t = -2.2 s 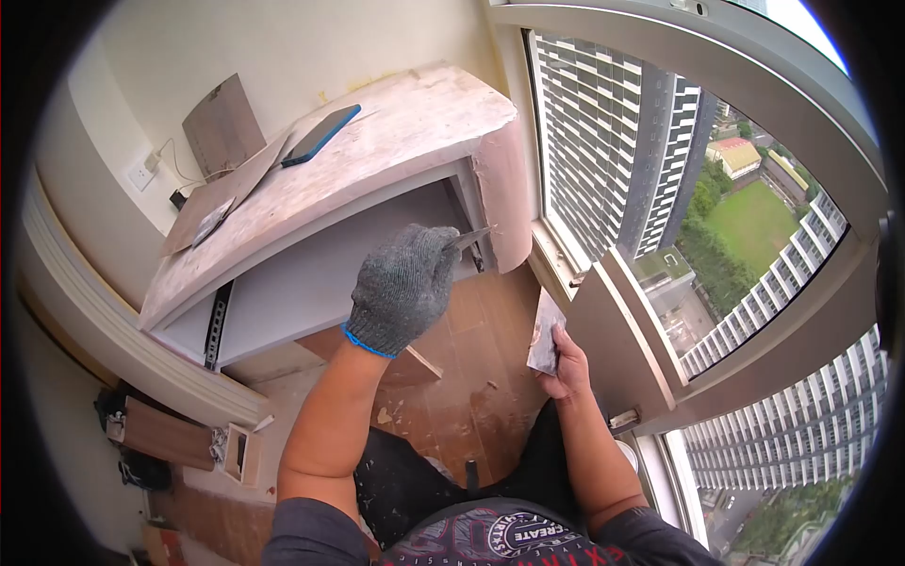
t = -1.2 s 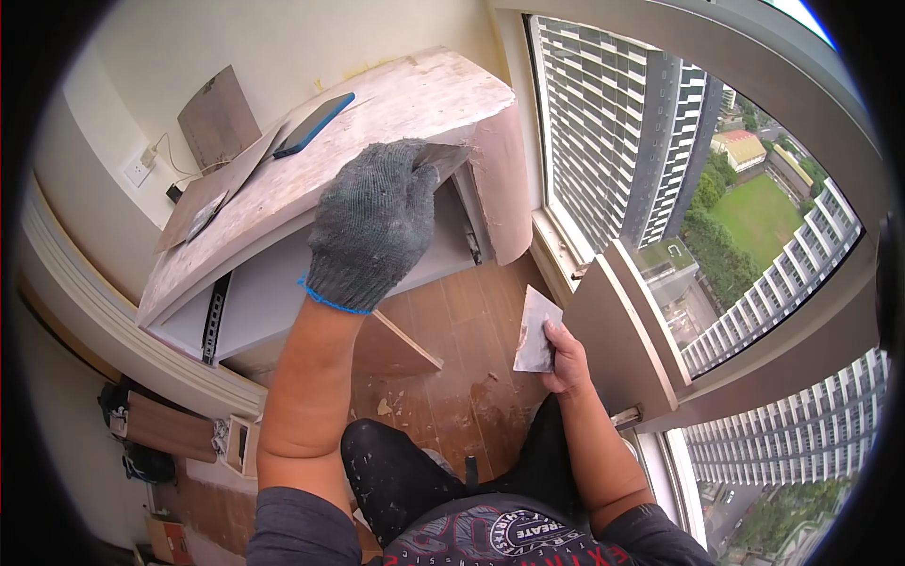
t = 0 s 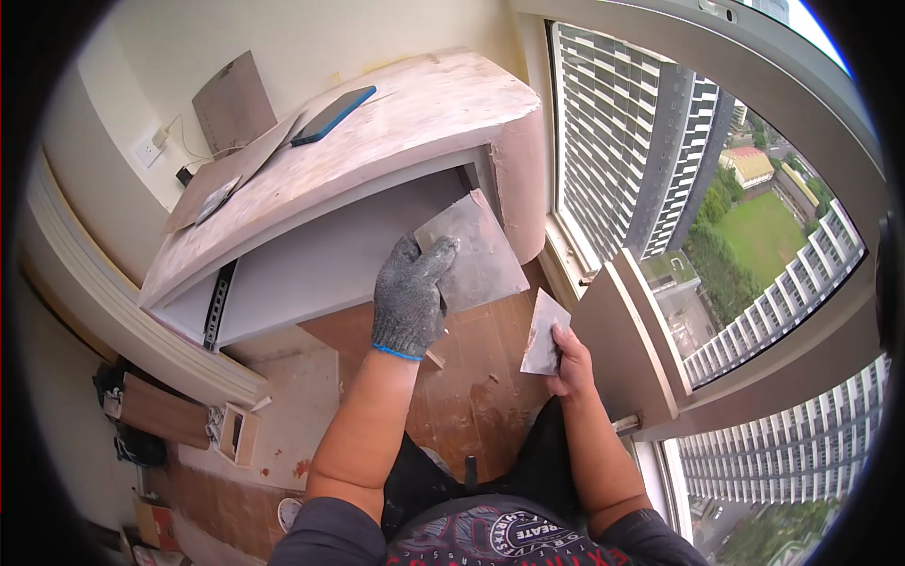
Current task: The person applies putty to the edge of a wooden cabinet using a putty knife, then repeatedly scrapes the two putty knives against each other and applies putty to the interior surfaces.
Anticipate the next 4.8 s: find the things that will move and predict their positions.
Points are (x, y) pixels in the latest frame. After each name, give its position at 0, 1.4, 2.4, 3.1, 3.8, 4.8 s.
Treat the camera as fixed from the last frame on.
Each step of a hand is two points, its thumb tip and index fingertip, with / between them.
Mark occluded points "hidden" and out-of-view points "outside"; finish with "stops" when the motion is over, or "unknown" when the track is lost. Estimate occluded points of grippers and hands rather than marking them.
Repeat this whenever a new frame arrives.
metal putty knife: (470, 253) (506, 344) (440, 276) (495, 138) (512, 260) (464, 311)
metal putty knife: (544, 335) (550, 325) (563, 300) (540, 311) (570, 311) (508, 357)
left hand: (447, 237)/(447, 225) (491, 373)/(509, 343) (422, 304)/(416, 276) (473, 148)/(473, 115) (477, 270)/(488, 248) (452, 354)/(477, 325)
right hand: (557, 324)/(542, 311) (563, 318)/(553, 306) (584, 304)/(584, 285) (553, 309)/(550, 300) (590, 300)/(569, 294) (511, 356)/(516, 340)

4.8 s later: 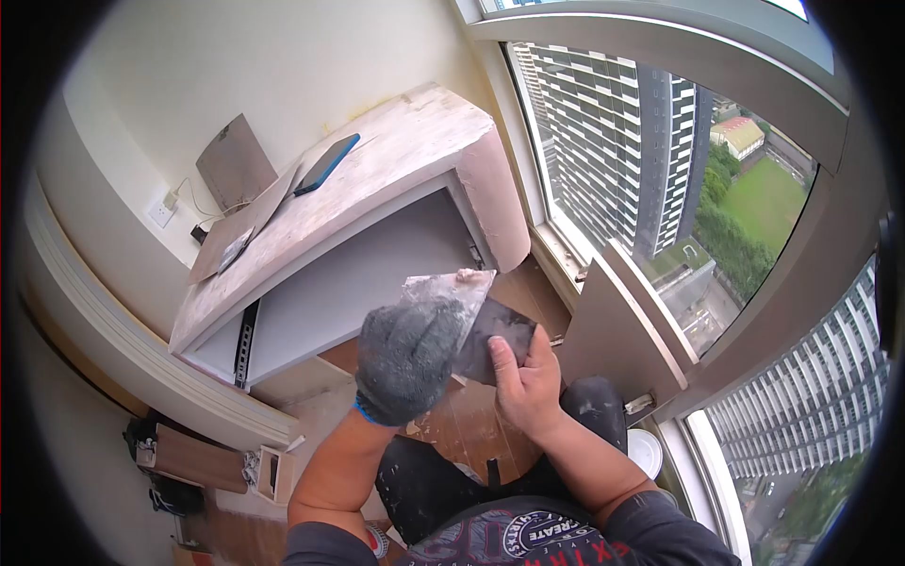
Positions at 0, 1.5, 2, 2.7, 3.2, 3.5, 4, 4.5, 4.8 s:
metal putty knife: (445, 304) (527, 108) (465, 273) (420, 389) (429, 396) (435, 405) (469, 168) (472, 159) (474, 153)
metal putty knife: (495, 342) (495, 327) (499, 324) (462, 383) (481, 379) (507, 336) (514, 360) (512, 351) (509, 350)
left hand: (444, 343)/(455, 312) (523, 107)/(527, 81) (539, 96)/(553, 83) (408, 366)/(420, 367) (423, 396)/(420, 387) (439, 414)/(440, 398) (464, 176)/(452, 154) (524, 100)/(517, 94) (524, 137)/(513, 134)
right hand: (496, 341)/(501, 328) (503, 323)/(505, 318) (509, 318)/(508, 314) (468, 369)/(462, 367) (484, 367)/(484, 364) (515, 330)/(515, 325) (517, 348)/(519, 346) (517, 341)/(519, 339) (516, 339)/(517, 337)

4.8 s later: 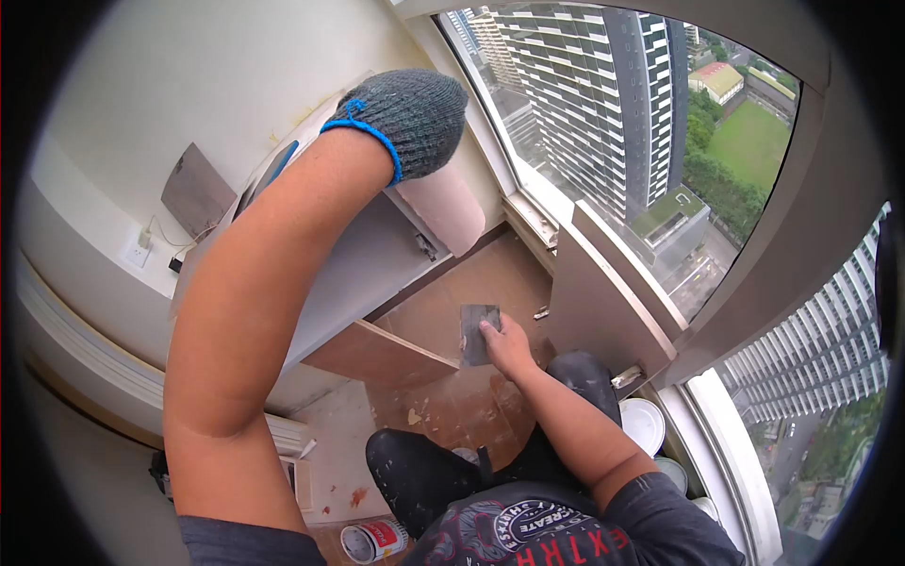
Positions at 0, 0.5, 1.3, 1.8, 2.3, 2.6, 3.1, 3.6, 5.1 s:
metal putty knife: (352, 149) (349, 138) (377, 316) (392, 254) (423, 264) (418, 272) (448, 274) (456, 213) (391, 382)
metal putty knife: (479, 334) (483, 332) (479, 331) (485, 341) (485, 343) (487, 342) (476, 342) (465, 343) (426, 386)
left hand: (433, 112)/(421, 112) (345, 144)/(332, 114) (378, 333)/(371, 316) (368, 252)/(381, 241) (420, 287)/(406, 255) (403, 275)/(403, 259) (433, 283)/(437, 275) (450, 224)/(452, 219) (384, 380)/(386, 371)
right hand: (484, 322)/(486, 319) (490, 321)/(487, 320) (487, 321)/(480, 316) (485, 324)/(481, 320) (482, 324)/(477, 321) (485, 324)/(479, 319) (486, 328)/(481, 321) (470, 327)/(465, 319) (426, 385)/(432, 381)

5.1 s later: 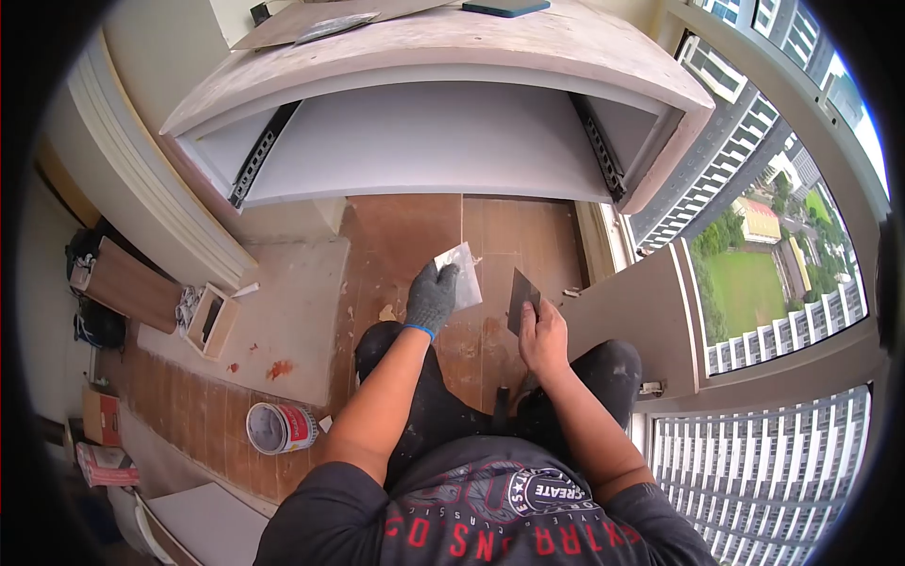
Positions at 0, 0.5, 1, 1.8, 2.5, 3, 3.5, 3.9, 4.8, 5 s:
metal putty knife: (458, 277) (465, 289) (464, 293) (455, 274) (449, 281) (473, 304) (555, 314) (553, 291) (501, 252) (478, 246)
metal putty knife: (523, 304) (476, 280) (468, 268) (431, 283) (459, 278) (529, 291) (541, 277) (543, 302) (547, 312) (553, 314)
left hand: (457, 271)/(456, 262) (455, 291)/(460, 270) (467, 304)/(474, 284) (454, 295)/(456, 280) (441, 288)/(458, 273) (475, 312)/(484, 292) (541, 340)/(557, 317) (534, 313)/(555, 283) (499, 265)/(503, 247) (477, 252)/(480, 237)
right hand: (528, 304)/(530, 303) (475, 287)/(475, 270) (466, 263)/(470, 261) (433, 294)/(437, 278) (462, 277)/(457, 286) (549, 279)/(533, 285) (525, 288)/(515, 294) (526, 288)/(519, 308) (560, 281)/(541, 322) (567, 282)/(544, 321)

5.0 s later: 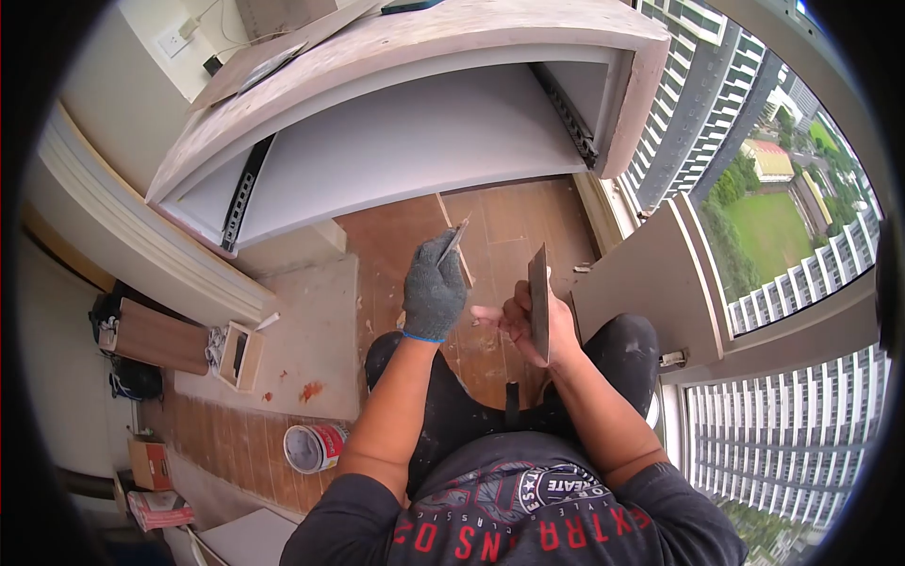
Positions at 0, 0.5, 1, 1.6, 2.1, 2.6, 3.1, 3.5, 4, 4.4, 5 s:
metal putty knife: (451, 245) (442, 249) (463, 281) (504, 308) (478, 257) (514, 296) (508, 288) (503, 290) (476, 271) (464, 266) (482, 271)
metal putty knife: (539, 301) (532, 300) (492, 312) (520, 278) (522, 280) (530, 266) (520, 280) (518, 277) (524, 277) (494, 306) (498, 313)
left hand: (451, 250)/(453, 235) (439, 257)/(443, 237) (453, 275)/(463, 274) (498, 328)/(510, 301) (483, 261)/(483, 243) (518, 302)/(518, 274) (521, 300)/(515, 273) (499, 314)/(500, 285) (472, 268)/(464, 260) (464, 278)/(487, 276) (478, 284)/(499, 290)
right hand: (548, 265)/(530, 310) (536, 273)/(518, 298) (500, 297)/(488, 286) (535, 268)/(523, 277) (524, 278)/(524, 274) (530, 267)/(530, 250) (527, 280)/(523, 263) (531, 266)/(513, 274) (537, 265)/(531, 270) (503, 287)/(492, 293) (503, 297)/(496, 303)

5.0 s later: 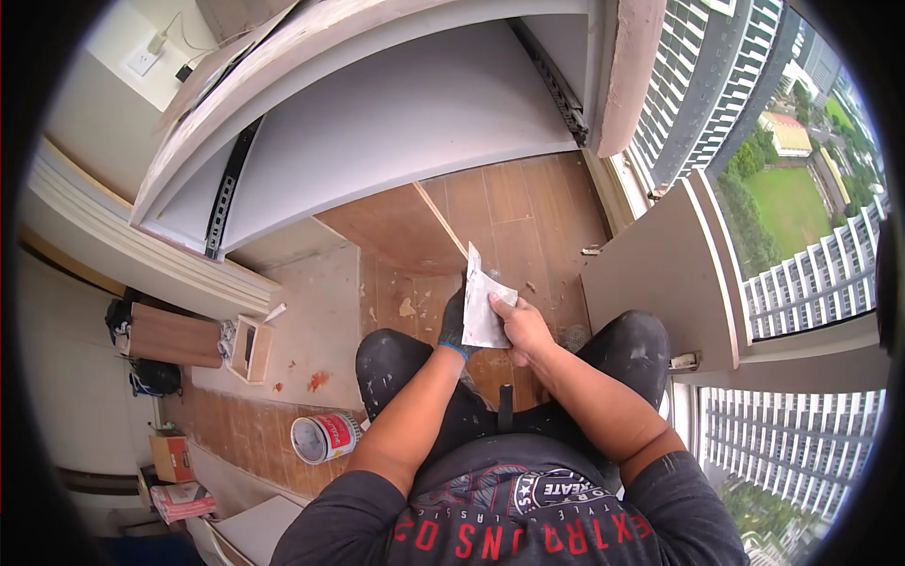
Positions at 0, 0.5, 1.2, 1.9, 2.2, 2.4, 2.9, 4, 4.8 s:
metal putty knife: (472, 262) (477, 266) (397, 228) (361, 216) (287, 182) (333, 180) (307, 232) (431, 285) (401, 276)
metal putty knife: (488, 310) (489, 312) (517, 271) (372, 160) (387, 169) (391, 161) (423, 238) (477, 247) (478, 267)
left hand: (468, 277)/(492, 282) (475, 282)/(499, 286) (380, 234)/(376, 220) (358, 256)/(365, 241) (281, 201)/(279, 184) (323, 188)/(326, 175) (296, 237)/(302, 219) (415, 319)/(426, 282) (390, 259)/(391, 253)
right hand: (491, 294)/(486, 298) (493, 295)/(486, 300) (536, 259)/(518, 256) (395, 246)/(384, 261) (384, 179)/(385, 205) (381, 172)/(376, 195) (432, 264)/(423, 241) (497, 234)/(483, 240) (485, 258)/(487, 267)

